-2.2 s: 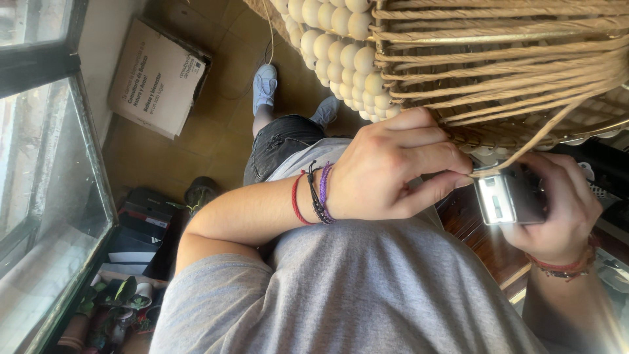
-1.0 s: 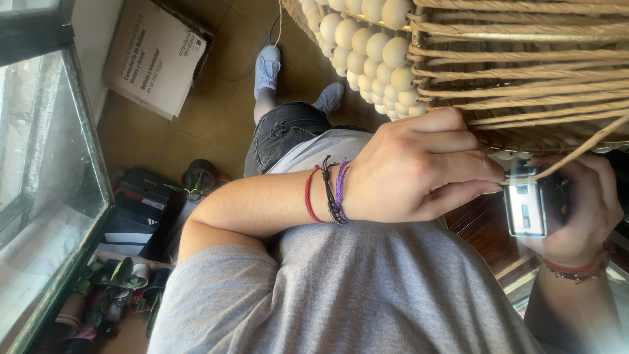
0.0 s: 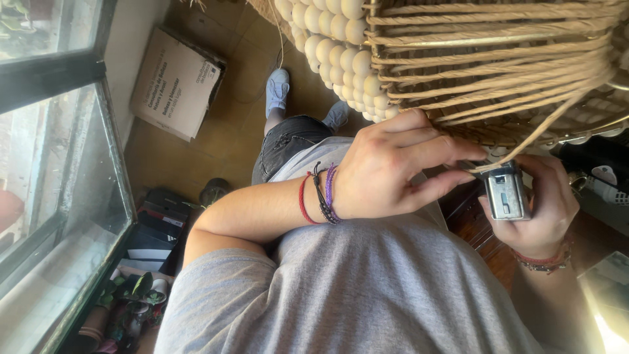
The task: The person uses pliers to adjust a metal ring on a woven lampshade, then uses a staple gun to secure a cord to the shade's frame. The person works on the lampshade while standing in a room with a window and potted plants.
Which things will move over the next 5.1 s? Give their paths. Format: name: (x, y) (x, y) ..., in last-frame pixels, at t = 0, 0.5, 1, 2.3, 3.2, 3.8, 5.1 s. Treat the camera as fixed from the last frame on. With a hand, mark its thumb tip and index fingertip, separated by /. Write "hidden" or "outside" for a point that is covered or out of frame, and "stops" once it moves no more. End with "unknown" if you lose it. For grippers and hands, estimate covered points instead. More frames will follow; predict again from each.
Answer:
dark gray metal stapler: (507, 194) (513, 195) (516, 189) (518, 188) (512, 192) (508, 185) (519, 186)
tan twisted paper cord: (516, 152) (523, 159) (539, 164) (518, 155) (511, 149) (515, 141) (534, 151)
left hand: (466, 179)/(481, 154) (492, 187)/(497, 171) (498, 181)/(501, 167) (467, 184)/(471, 170) (461, 175)/(469, 167) (464, 174)/(472, 163) (488, 176)/(509, 162)
right hand: (482, 196)/(516, 159) (489, 199)/(518, 168) (492, 202)/(517, 165) (494, 199)/(525, 162) (485, 197)/(516, 160) (495, 170)/(515, 177) (494, 203)/(521, 169)

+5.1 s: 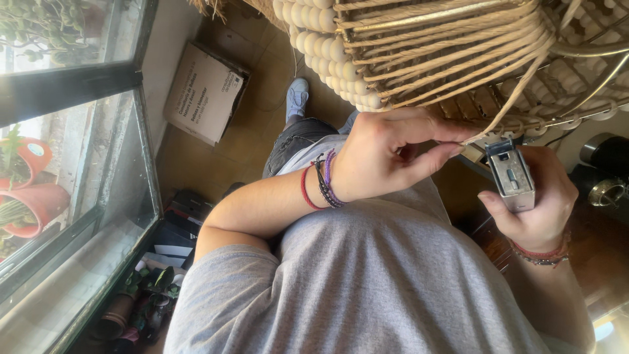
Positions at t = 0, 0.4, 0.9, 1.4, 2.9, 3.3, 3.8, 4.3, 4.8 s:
dark gray metal stapler: (510, 175) (507, 177) (506, 176) (518, 176) (572, 100) (571, 94) (554, 89) (543, 88) (560, 87)
tan twisted paper cord: (493, 125) (494, 125) (490, 126) (489, 127) (477, 131) (474, 133) (460, 138) (449, 138) (464, 139)
left hand: (454, 151)/(471, 136) (460, 148)/(472, 139) (476, 161)/(464, 154) (486, 163)/(462, 145) (452, 169)/(448, 160) (454, 171)/(451, 161) (448, 172)/(441, 169) (440, 159)/(428, 162) (449, 173)/(448, 164)
right hand: (484, 192)/(513, 158) (480, 195)/(509, 158) (480, 193)/(504, 155) (491, 195)/(504, 164) (530, 178)/(491, 107) (527, 169)/(506, 103) (517, 168)/(495, 101) (510, 169)/(464, 105) (523, 169)/(473, 103)

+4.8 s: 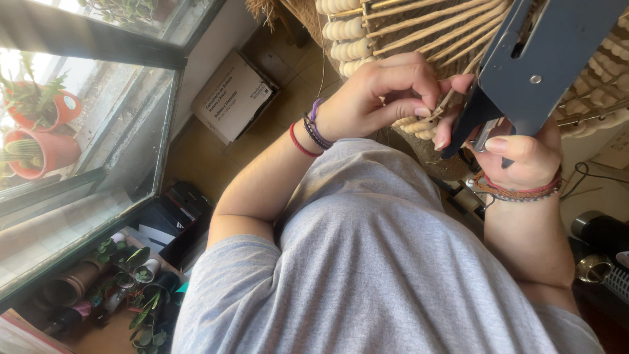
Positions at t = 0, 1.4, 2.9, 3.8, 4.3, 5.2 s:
dark gray metal stapler: (531, 69) (546, 110) (504, 164) (402, 171) (393, 157) (385, 155)
tan twisted paper cord: (447, 98) (457, 107) (425, 175) (365, 191) (358, 167) (361, 122)
left hand: (428, 107)/(430, 110) (412, 117)/(389, 123) (376, 152)/(390, 170) (348, 129)/(360, 144) (345, 126)/(355, 137) (346, 126)/(348, 136)
right hand: (496, 143)/(461, 82) (489, 167)/(483, 96) (471, 212)/(462, 155) (386, 189)/(392, 169) (379, 159)/(389, 145) (366, 154)/(371, 134)

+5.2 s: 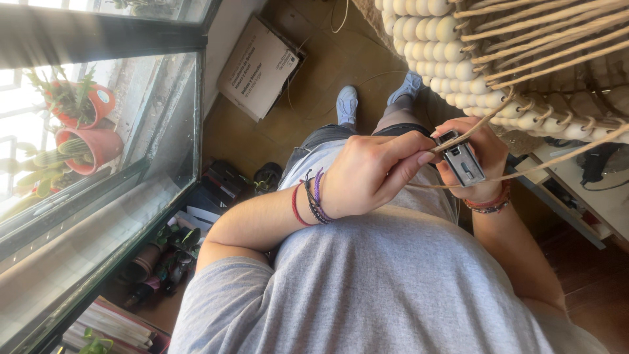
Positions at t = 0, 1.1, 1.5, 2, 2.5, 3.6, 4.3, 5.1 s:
left hand: (428, 153)/(427, 161) (427, 159)/(427, 152) (426, 160)/(427, 154) (425, 160)/(428, 153) (420, 157)/(423, 152) (426, 156)/(441, 145) (429, 153)/(434, 158) (432, 153)/(419, 166)
right hand: (438, 163)/(441, 133) (437, 164)/(440, 129) (437, 163)/(440, 130) (436, 165)/(439, 129) (430, 163)/(440, 131) (435, 167)/(448, 136) (434, 174)/(447, 144) (434, 183)/(449, 146)

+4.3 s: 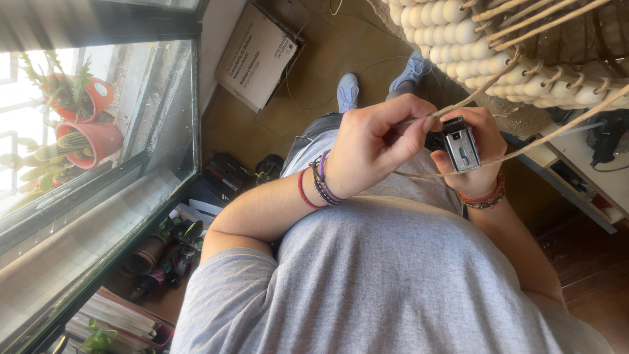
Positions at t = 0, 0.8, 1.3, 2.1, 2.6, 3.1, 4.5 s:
dark gray metal stapler: (460, 146) (464, 150) (464, 146) (482, 144) (489, 144) (461, 145) (427, 190)
left hand: (428, 123)/(433, 129) (431, 125)/(417, 140) (448, 135)/(423, 128) (436, 109)/(449, 99) (437, 118)/(440, 110) (431, 114)/(433, 113) (441, 126)/(442, 134)
right hand: (435, 152)/(449, 120) (435, 161)/(451, 123) (435, 156)/(450, 120) (444, 154)/(453, 120) (444, 169)/(454, 116) (529, 146)/(433, 114) (447, 114)/(447, 116)

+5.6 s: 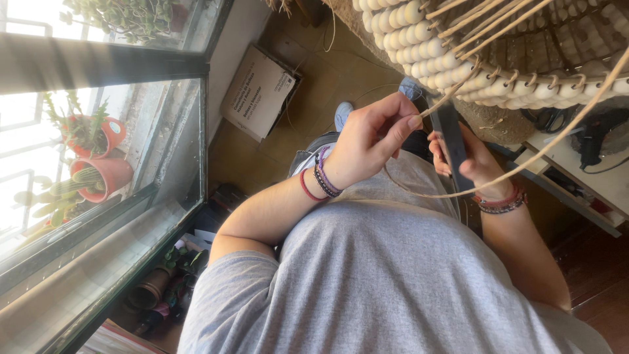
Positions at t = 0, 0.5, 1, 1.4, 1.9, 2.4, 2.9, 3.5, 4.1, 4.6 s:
dark gray metal stapler: (449, 140) (448, 134) (447, 140) (446, 130) (442, 134) (439, 132) (441, 132) (458, 140) (477, 166) (495, 148)
left hand: (416, 117)/(415, 128) (411, 125)/(424, 131) (412, 119)/(416, 127) (409, 117)/(412, 124) (409, 120)/(415, 124) (407, 117)/(412, 123) (413, 121)/(417, 129) (420, 126)/(434, 116) (415, 122)/(423, 114) (414, 121)/(423, 115)
right hand: (462, 162)/(430, 133) (429, 155)/(429, 145) (433, 153)/(439, 124) (426, 138)/(435, 113) (420, 145)/(429, 117) (421, 136)/(437, 127) (419, 146)/(433, 120) (432, 148)/(448, 120) (435, 178)/(425, 122) (449, 173)/(439, 119)

